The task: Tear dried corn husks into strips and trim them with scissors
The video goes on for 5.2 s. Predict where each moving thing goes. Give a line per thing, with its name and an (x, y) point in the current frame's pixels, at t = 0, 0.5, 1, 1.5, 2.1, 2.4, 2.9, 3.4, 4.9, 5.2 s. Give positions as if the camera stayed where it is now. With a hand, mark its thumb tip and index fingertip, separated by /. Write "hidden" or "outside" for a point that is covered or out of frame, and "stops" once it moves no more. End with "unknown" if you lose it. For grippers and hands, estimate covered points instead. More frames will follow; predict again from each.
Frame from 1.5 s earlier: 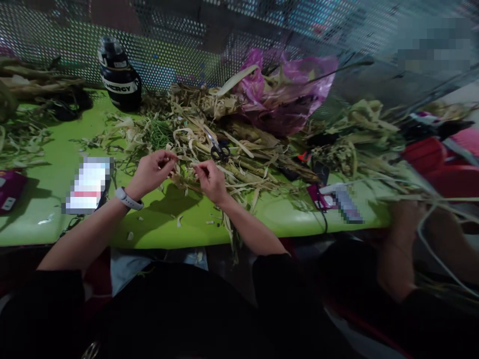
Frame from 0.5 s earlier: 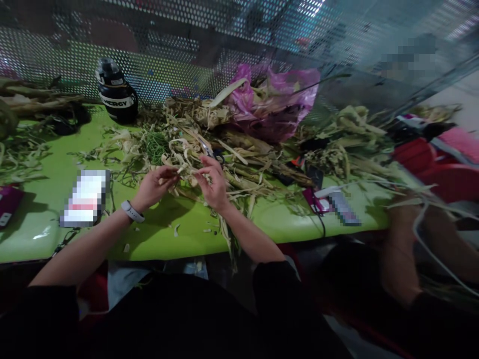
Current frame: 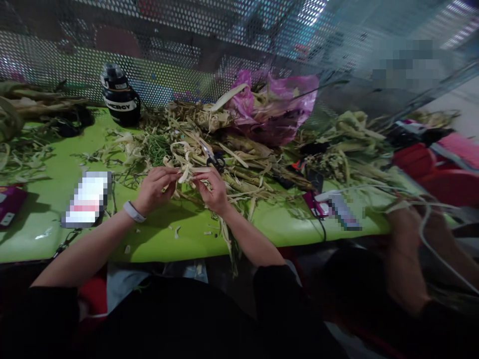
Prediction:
small bundle of dried corn husk strips: (186, 175) (186, 178) (184, 184) (185, 183) (186, 186) (185, 184) (188, 180) (184, 182) stops
left hand: (176, 183)/(182, 179) (177, 185)/(180, 180) (183, 185)/(188, 182) (183, 184)/(186, 180) (183, 187)/(184, 185) (183, 188)/(181, 185) (185, 182)/(182, 183) (184, 184)/(186, 184) (189, 186)/(184, 184) (185, 184)/(181, 182)
right hand: (195, 182)/(194, 182) (197, 183)/(196, 183) (191, 189)/(189, 188) (192, 188)/(189, 187) (193, 191)/(188, 189) (193, 188)/(189, 187) (197, 182)/(193, 181) (193, 190)/(185, 186) (189, 184)/(186, 185) (190, 193)/(182, 183)

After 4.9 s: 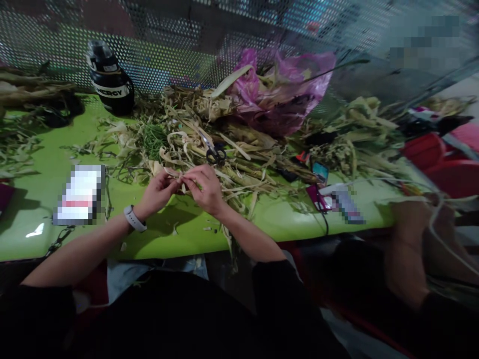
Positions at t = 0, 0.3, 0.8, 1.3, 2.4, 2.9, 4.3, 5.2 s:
left hand: (186, 181)/(181, 178) (182, 179)/(178, 177) (183, 181)/(180, 181) (185, 188)/(184, 183) (179, 190)/(177, 189) (177, 189)/(177, 188) (183, 184)/(185, 188) (177, 177)/(181, 179)
right hand: (185, 179)/(183, 180) (187, 188)/(178, 178) (188, 181)/(184, 180) (189, 179)/(191, 182) (187, 190)/(181, 178) (187, 186)/(184, 187) (191, 173)/(192, 174) (179, 182)/(179, 191)

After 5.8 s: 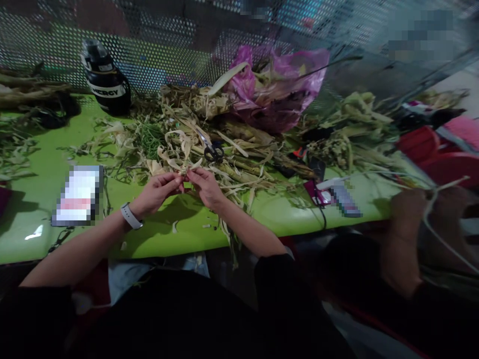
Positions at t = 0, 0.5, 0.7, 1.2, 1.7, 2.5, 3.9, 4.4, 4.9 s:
small bundle of dried corn husk strips: (184, 176) (168, 162) (165, 164) (169, 174) stops
left hand: (183, 180)/(182, 186) (163, 159)/(164, 161) (161, 158)/(162, 161) (167, 170)/(168, 171) (171, 177)/(172, 176) (170, 176)/(170, 176) (175, 181)/(172, 186) (172, 176)/(170, 178) (170, 174)/(170, 175)
right hand: (189, 172)/(185, 175) (190, 179)/(186, 177) (183, 191)/(178, 193) (181, 178)/(178, 177) (182, 176)/(178, 176) (183, 180)/(173, 175) (182, 167)/(185, 164) (182, 163)/(183, 170) (176, 178)/(182, 177)

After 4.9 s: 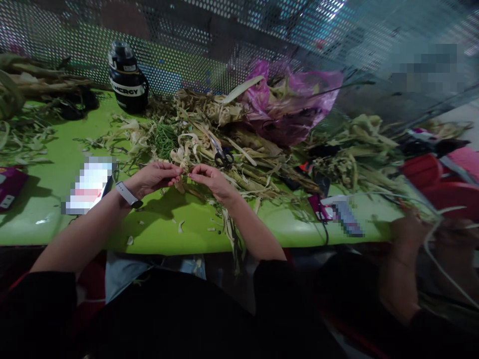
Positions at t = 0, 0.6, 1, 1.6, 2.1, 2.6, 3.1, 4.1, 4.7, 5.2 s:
small bundle of dried corn husk strips: (185, 173) (187, 175) (188, 177) (187, 179) (187, 180) (181, 173) (194, 186) (177, 166) (209, 210) (189, 176)
left hand: (183, 173)/(182, 173) (184, 176)/(184, 177) (184, 178)/(186, 177) (183, 180)/(184, 179) (186, 187)/(185, 185) (179, 174)/(179, 180) (181, 188)/(185, 189) (162, 173)/(165, 174) (195, 207)/(201, 209) (188, 178)/(185, 182)
right hand: (189, 177)/(194, 177) (191, 174)/(195, 177) (191, 176)/(195, 178) (189, 179)/(192, 182) (190, 178)/(193, 180) (197, 181)/(201, 184) (207, 192)/(208, 194) (222, 178)/(225, 179) (212, 149)/(214, 153) (191, 184)/(184, 178)

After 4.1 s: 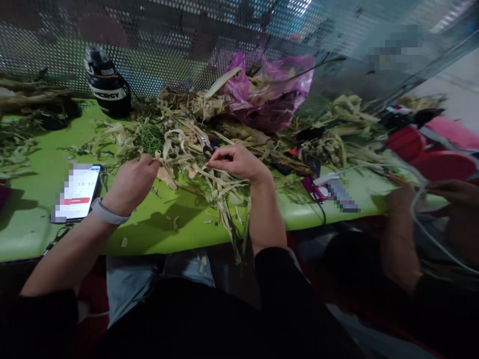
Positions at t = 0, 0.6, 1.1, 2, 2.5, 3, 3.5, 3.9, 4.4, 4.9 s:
small bundle of dried corn husk strips: (164, 162) (199, 201) (175, 169) (176, 172) (170, 179) (197, 195) (170, 164) (172, 172) (168, 165) (176, 157)
left hand: (149, 170)/(153, 172) (184, 199)/(191, 201) (174, 171)/(172, 176) (176, 172)/(174, 177) (163, 180)/(167, 179) (183, 196)/(191, 197) (165, 163)/(166, 169) (167, 174)/(171, 176) (156, 172)/(163, 172) (168, 168)/(175, 169)
right hand: (208, 167)/(213, 169) (196, 141)/(200, 146) (178, 178)/(172, 173) (184, 171)/(188, 186) (172, 191)/(174, 193) (191, 165)/(196, 174) (181, 177)/(181, 180) (176, 186)/(175, 190) (182, 183)/(183, 181) (187, 168)/(192, 178)

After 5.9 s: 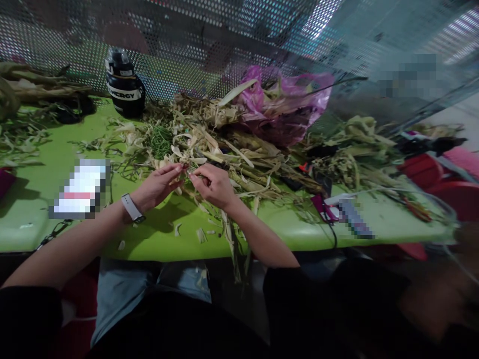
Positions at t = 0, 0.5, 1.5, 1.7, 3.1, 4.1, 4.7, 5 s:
small bundle of dried corn husk strips: (188, 169) (187, 174) (195, 181) (195, 184) (194, 183) (195, 186) (189, 191) (190, 194)
left hand: (183, 169)/(183, 169) (186, 173)/(185, 172) (192, 185)/(192, 178) (191, 186)/(191, 184) (191, 190)/(190, 196) (190, 192)/(191, 192) (180, 199)/(183, 201) (176, 201)/(182, 205)
right hand: (189, 178)/(192, 182) (191, 175)/(190, 180) (194, 169)/(198, 176) (194, 169)/(197, 175) (195, 182)/(197, 185) (199, 187)/(202, 192) (193, 194)/(194, 196) (192, 195)/(194, 198)

